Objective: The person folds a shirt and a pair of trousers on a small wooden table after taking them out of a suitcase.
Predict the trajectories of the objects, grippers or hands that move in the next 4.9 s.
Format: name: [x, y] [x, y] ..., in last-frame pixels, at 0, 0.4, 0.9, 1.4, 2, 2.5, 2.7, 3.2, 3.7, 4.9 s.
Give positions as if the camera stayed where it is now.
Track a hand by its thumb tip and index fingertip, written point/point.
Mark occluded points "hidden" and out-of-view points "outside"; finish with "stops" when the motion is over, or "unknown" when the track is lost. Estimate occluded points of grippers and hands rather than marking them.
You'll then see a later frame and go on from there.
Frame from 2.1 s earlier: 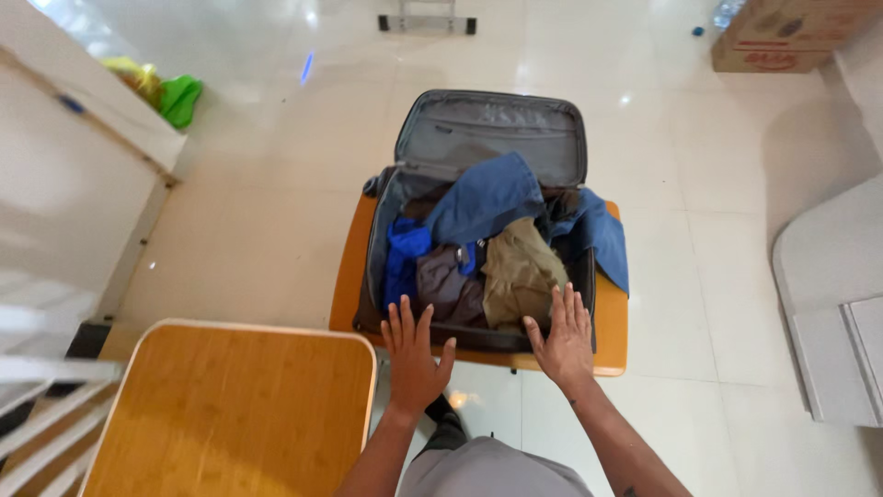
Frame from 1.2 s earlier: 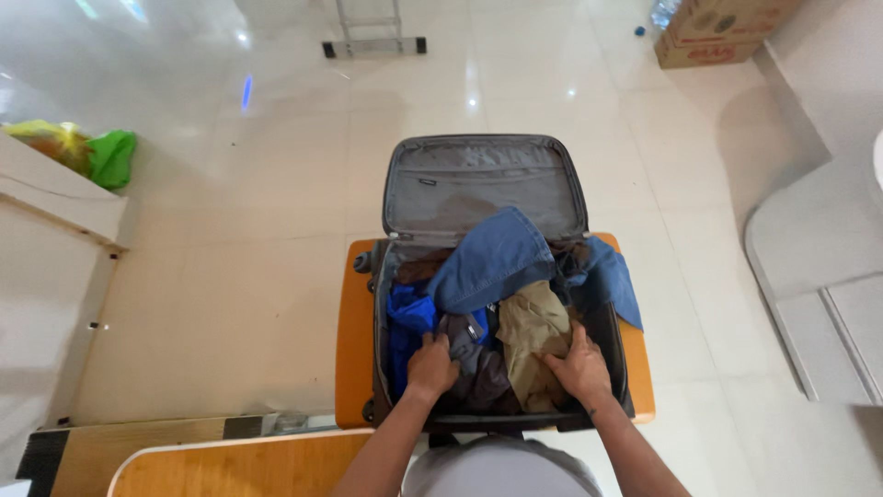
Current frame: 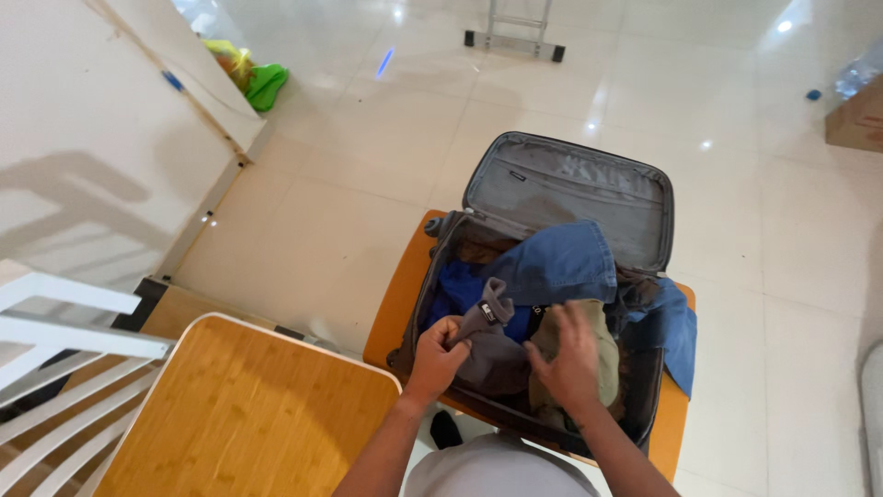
dark gray T-shirt: [490, 348] [441, 372] [337, 462] outside outside outside outside outside outside outside
left hand: [469, 342]/[466, 339] [424, 366]/[411, 366] [330, 437]/[311, 448] outside outside outside outside outside outside outside
right hand: [530, 345]/[559, 306] [480, 363]/[477, 363] [400, 417]/[408, 413] outside/[352, 489] outside outside outside outside outside [173, 482]/[182, 489]

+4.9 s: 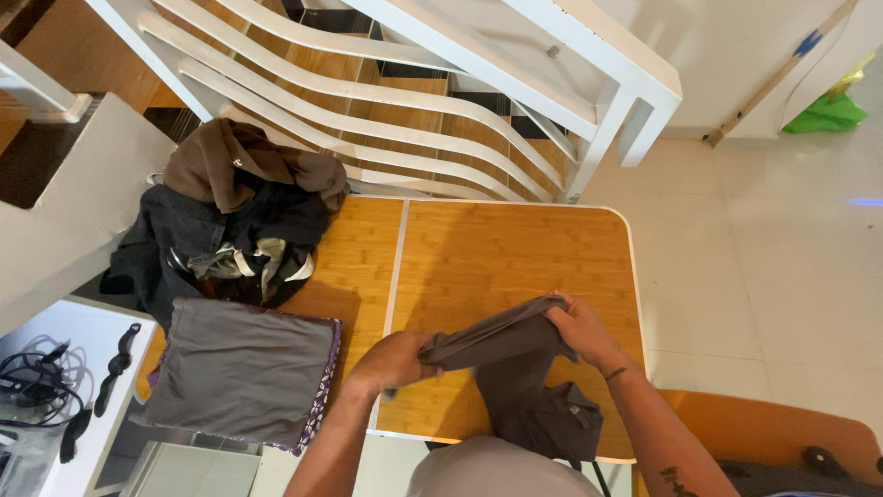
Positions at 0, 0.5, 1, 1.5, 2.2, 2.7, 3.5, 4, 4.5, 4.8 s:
dark gray T-shirt: [517, 370] [501, 373] [502, 354] [467, 340] [469, 310] [534, 308] [628, 315] [536, 346] [503, 363] [474, 364]
left hand: [436, 375]/[436, 355] [421, 330]/[433, 309] [433, 361]/[427, 338] [417, 302]/[425, 296] [395, 318]/[406, 306] [463, 344]/[472, 319] [639, 414]/[628, 388] [483, 380]/[471, 369] [399, 391]/[392, 393] [376, 399]/[370, 399]
right hand: [545, 309]/[537, 316] [520, 371]/[518, 345] [521, 316]/[516, 306] [525, 326]/[529, 310] [525, 316]/[522, 281] [606, 277]/[594, 267] [647, 218]/[631, 205] [495, 257]/[489, 254] [443, 317]/[436, 302] [417, 291]/[415, 284]

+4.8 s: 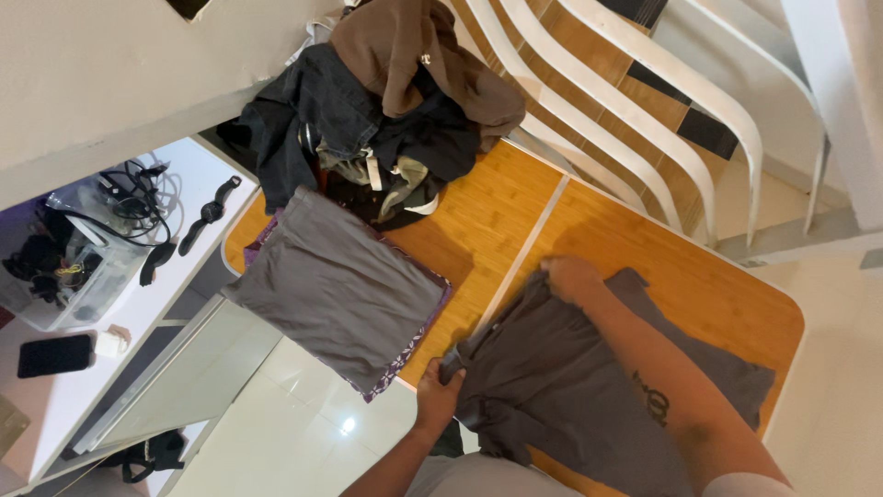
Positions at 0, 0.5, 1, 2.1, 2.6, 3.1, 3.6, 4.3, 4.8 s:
dark gray T-shirt: [579, 393] [568, 362] [606, 344] [608, 387] [602, 379] [600, 384] [600, 386] [609, 400] [631, 378]
left hand: [463, 370]/[455, 365] [452, 358]/[454, 347] [491, 374]/[489, 344] [512, 398]/[493, 328] [503, 390]/[493, 323] [520, 415]/[521, 352] [512, 411]/[506, 355] [585, 317]/[600, 309] [609, 201]/[607, 193]
right hand: [548, 282]/[547, 274] [514, 222]/[515, 213] [528, 304]/[540, 272] [721, 474]/[764, 482] [724, 474]/[726, 488] outside outside [725, 441]/[733, 424] [804, 369]/[802, 364]

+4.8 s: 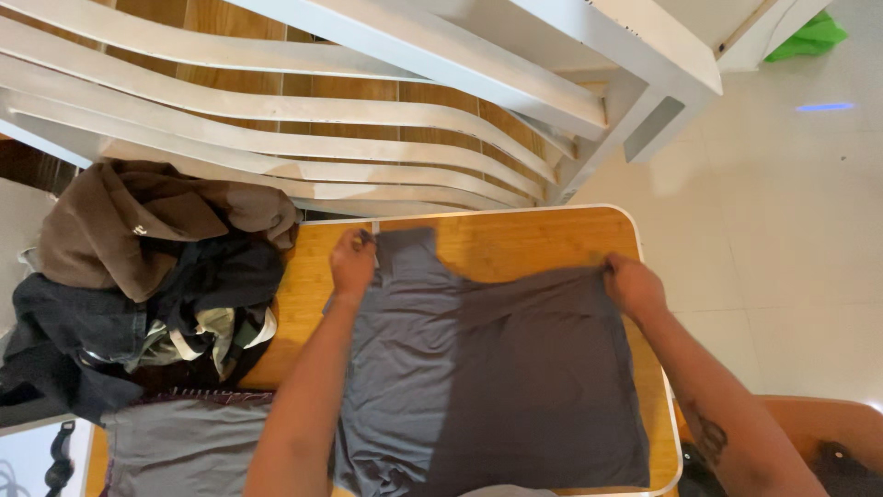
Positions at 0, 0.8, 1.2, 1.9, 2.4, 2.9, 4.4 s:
dark gray T-shirt: [483, 380] [474, 355] [472, 350] [463, 351] [460, 349] [465, 374] [478, 335]
left hand: [370, 238]/[364, 233] [411, 382]/[386, 352] [408, 359]/[386, 330] [397, 490]/[349, 449] outside/[357, 491] outside [364, 426]/[329, 413]
right hand: [609, 273]/[608, 267] [531, 365]/[549, 329] [536, 353]/[557, 320] [549, 477]/[548, 419] [572, 464]/[556, 431] [622, 464]/[624, 448] [611, 382]/[633, 362]

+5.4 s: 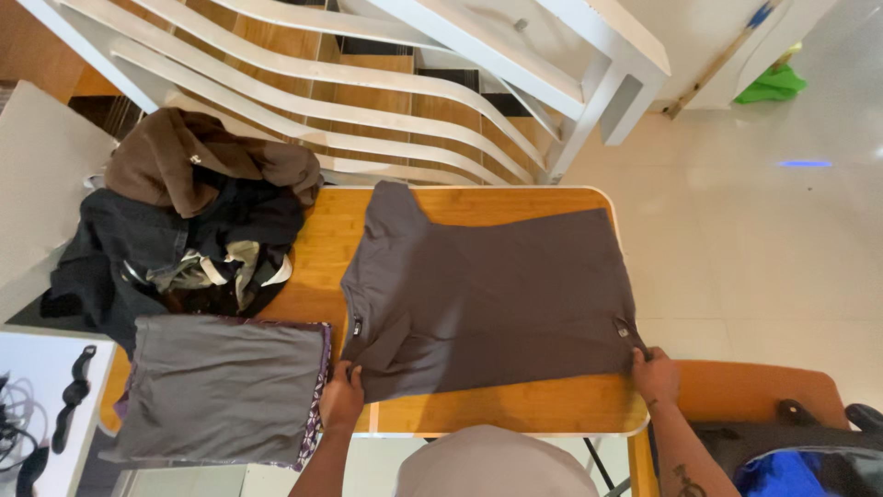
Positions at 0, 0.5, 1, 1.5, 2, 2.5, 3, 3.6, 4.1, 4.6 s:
dark gray T-shirt: [490, 304] [493, 304] [490, 310] [483, 312] [489, 310] [498, 309] [492, 304] [493, 310] [495, 328] [500, 329]
left hand: [357, 368]/[347, 364] [352, 359]/[341, 361] [361, 361]/[341, 354] [360, 395]/[342, 379] [346, 392]/[331, 376] [353, 395]/[341, 380] [426, 366]/[405, 332] [427, 372]/[403, 339] [425, 391]/[405, 354] [410, 320]/[392, 296]
right hand: [630, 341]/[642, 347] [642, 357]/[661, 365] [634, 357]/[653, 345] [409, 331]/[415, 315] [422, 312]/[428, 309] [435, 312]/[446, 293] [471, 367]/[477, 332] [564, 358]/[575, 326] [573, 382]/[587, 351] [584, 331]/[600, 308]

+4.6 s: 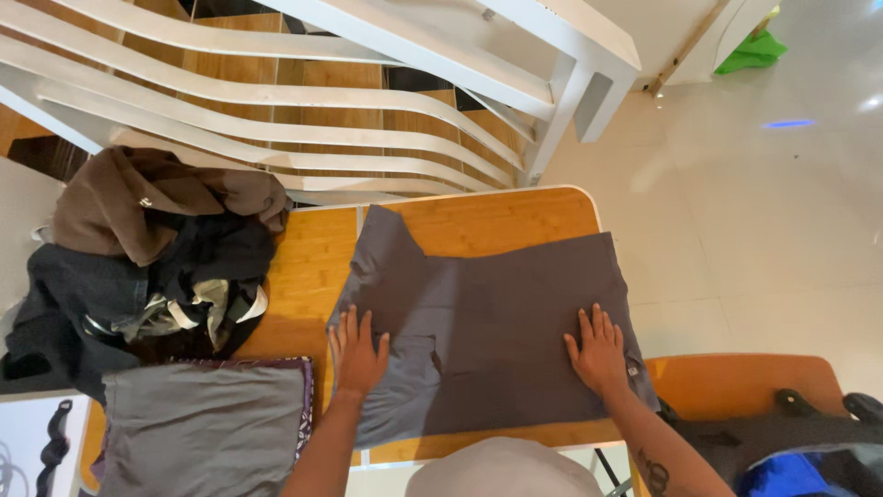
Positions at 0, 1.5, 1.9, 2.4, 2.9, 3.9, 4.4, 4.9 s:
dark gray T-shirt: [483, 338] [478, 334] [483, 352] [484, 367] [477, 368] [482, 352] [483, 351] [477, 347]
left hand: [385, 336]/[366, 312] [366, 238]/[364, 232] [352, 311]/[353, 306] [351, 389]/[353, 382] [352, 347]/[337, 330] [339, 297]/[339, 291] [409, 364]/[401, 336] [385, 374]/[382, 354]
right hand: [568, 336]/[585, 310] [589, 270]/[597, 258] [599, 297]/[605, 285] [607, 322]/[617, 313] [613, 298]/[628, 289] [621, 275]/[635, 279] [590, 327]/[593, 312] [597, 327]/[601, 317]

